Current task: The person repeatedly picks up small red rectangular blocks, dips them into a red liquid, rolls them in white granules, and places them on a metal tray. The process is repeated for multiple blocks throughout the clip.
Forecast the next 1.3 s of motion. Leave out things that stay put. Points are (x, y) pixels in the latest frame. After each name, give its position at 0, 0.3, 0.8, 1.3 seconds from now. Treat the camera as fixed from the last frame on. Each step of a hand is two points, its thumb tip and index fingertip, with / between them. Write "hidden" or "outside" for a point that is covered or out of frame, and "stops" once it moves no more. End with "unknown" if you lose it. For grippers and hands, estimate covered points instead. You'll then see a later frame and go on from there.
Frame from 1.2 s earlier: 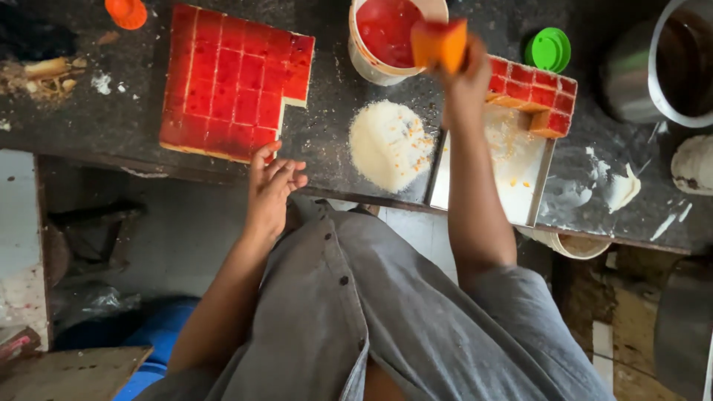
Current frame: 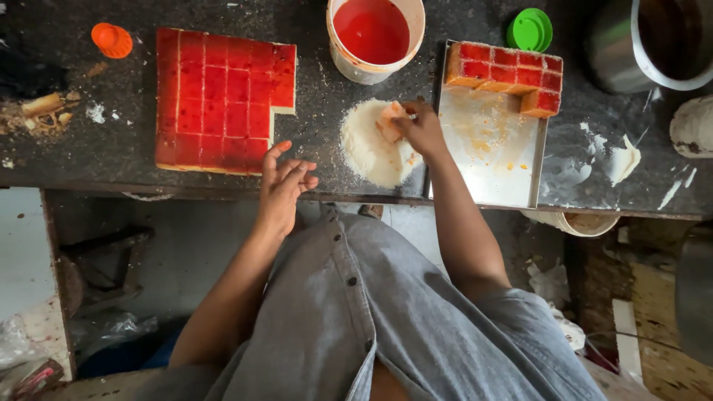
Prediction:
small red-topped cake block: (391, 121) (408, 116) (494, 166) (491, 117)
left hand: (301, 165)/(289, 144) (303, 165)/(291, 144) (335, 165)/(324, 142) (360, 167)/(347, 142)
right hand: (393, 123)/(403, 103) (409, 118)/(433, 89) (484, 172)/(525, 166) (479, 126)/(499, 129)

